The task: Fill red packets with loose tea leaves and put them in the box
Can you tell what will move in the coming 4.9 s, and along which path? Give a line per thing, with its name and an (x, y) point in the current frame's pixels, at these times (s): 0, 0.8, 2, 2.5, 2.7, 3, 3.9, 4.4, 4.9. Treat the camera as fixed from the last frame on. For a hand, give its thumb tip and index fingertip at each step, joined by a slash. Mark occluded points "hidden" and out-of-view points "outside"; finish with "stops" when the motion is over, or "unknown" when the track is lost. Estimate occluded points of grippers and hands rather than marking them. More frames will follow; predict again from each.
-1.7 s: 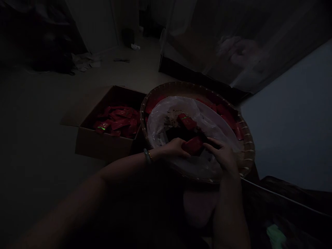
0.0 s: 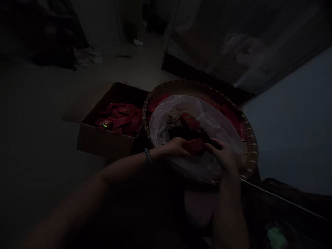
red foil tea packet: (194, 146) (193, 135) (188, 122) hidden hidden hidden (190, 132) (189, 132) (189, 134)
black corded heat sealer: (212, 143) (206, 148) (216, 160) stops
left hand: (191, 157)/(191, 151) (190, 148)/(190, 141) (185, 128)/(185, 126) (184, 131)/(185, 128) (184, 131)/(185, 128) (180, 130)/(181, 124) (186, 136)/(186, 135) stops
right hand: (205, 143)/(207, 139) (201, 153)/(205, 142) (188, 128)/(189, 123) unknown

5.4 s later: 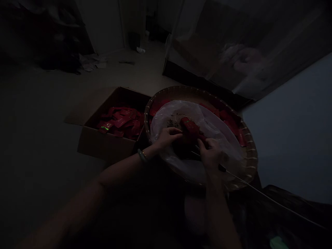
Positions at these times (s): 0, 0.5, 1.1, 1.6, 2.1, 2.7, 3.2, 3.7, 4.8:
red foil tea packet: (190, 138) (189, 139) (190, 140) (191, 138) (181, 129) (181, 130) (182, 130) (182, 131) (183, 135)
left hand: (183, 136)/(183, 133) (183, 132)/(185, 130) (186, 144)/(192, 130) (179, 141)/(184, 133) (179, 135)/(181, 125) (179, 135)/(180, 125) (179, 136)/(181, 126) (179, 137)/(182, 128) (181, 142)/(186, 133)
right hand: (199, 139)/(199, 142) (194, 143)/(191, 139) (198, 138)/(189, 136) (207, 135)/(195, 135) (185, 150)/(176, 140) (177, 152)/(169, 144) (183, 150)/(177, 147) (185, 152)/(178, 148) (202, 144)/(200, 133)

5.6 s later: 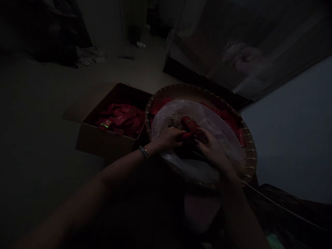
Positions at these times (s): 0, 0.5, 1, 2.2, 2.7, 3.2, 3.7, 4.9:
right hand: (195, 141)/(195, 128) (190, 152)/(185, 145) (192, 142)/(189, 141) (184, 151)/(179, 148) (189, 148)/(186, 144) (199, 137)/(199, 133) (198, 134)/(196, 130) (197, 137)/(199, 136)

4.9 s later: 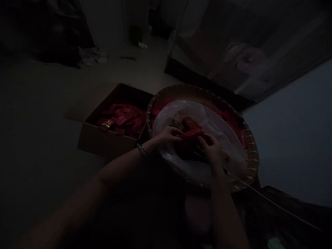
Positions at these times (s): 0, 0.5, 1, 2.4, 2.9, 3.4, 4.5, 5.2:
red foil tea packet: (191, 136) (191, 141) (190, 147) (188, 144) (188, 144) (189, 146) (194, 141) (197, 143)
black corded heat sealer: (202, 154) (202, 154) (202, 154) (202, 154) (202, 154) (202, 154) (209, 151) (218, 148)
left hand: (182, 141)/(185, 136) (183, 145)/(184, 140) (189, 146)/(190, 143) (187, 119)/(185, 112) unknown
right hand: (199, 137)/(200, 136) (199, 136)/(197, 135) (196, 136)/(195, 136) (197, 137)/(195, 140) (197, 137)/(194, 139) (197, 138)/(194, 140) (202, 151)/(203, 142) (213, 150)/(212, 144)

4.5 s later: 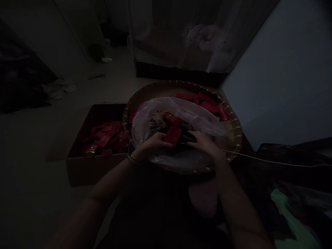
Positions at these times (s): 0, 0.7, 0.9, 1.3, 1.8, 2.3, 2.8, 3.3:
red foil tea packet: (173, 136) (176, 137) (179, 139) (179, 140) (180, 141) (179, 142) (179, 143) (173, 128)
left hand: (173, 147)/(172, 144) (177, 148)/(176, 144) (180, 150)/(179, 146) (178, 153)/(179, 148) (177, 154)/(179, 149) (176, 154)/(178, 150) (176, 154)/(178, 150) (172, 142)/(173, 138)
right hand: (186, 141)/(185, 132) (193, 137)/(191, 131) (189, 138)/(187, 132) (191, 135)/(189, 131) (189, 136)/(186, 131) (189, 137)/(187, 132) (189, 137)/(187, 133) (193, 142)/(193, 135)

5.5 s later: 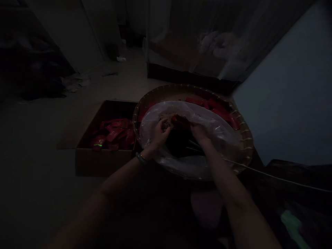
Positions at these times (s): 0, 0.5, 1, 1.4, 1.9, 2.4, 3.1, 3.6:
red foil tea packet: hidden (182, 131) (181, 131) (182, 131) (182, 132) (183, 131) (184, 136) (182, 139)
left hand: (170, 127)/(169, 120) (176, 134)/(178, 132) (177, 134)/(178, 133) (178, 134)/(179, 133) (178, 134)/(179, 134) (178, 135)/(179, 136) (176, 131)/(177, 129) (175, 131)/(176, 124)

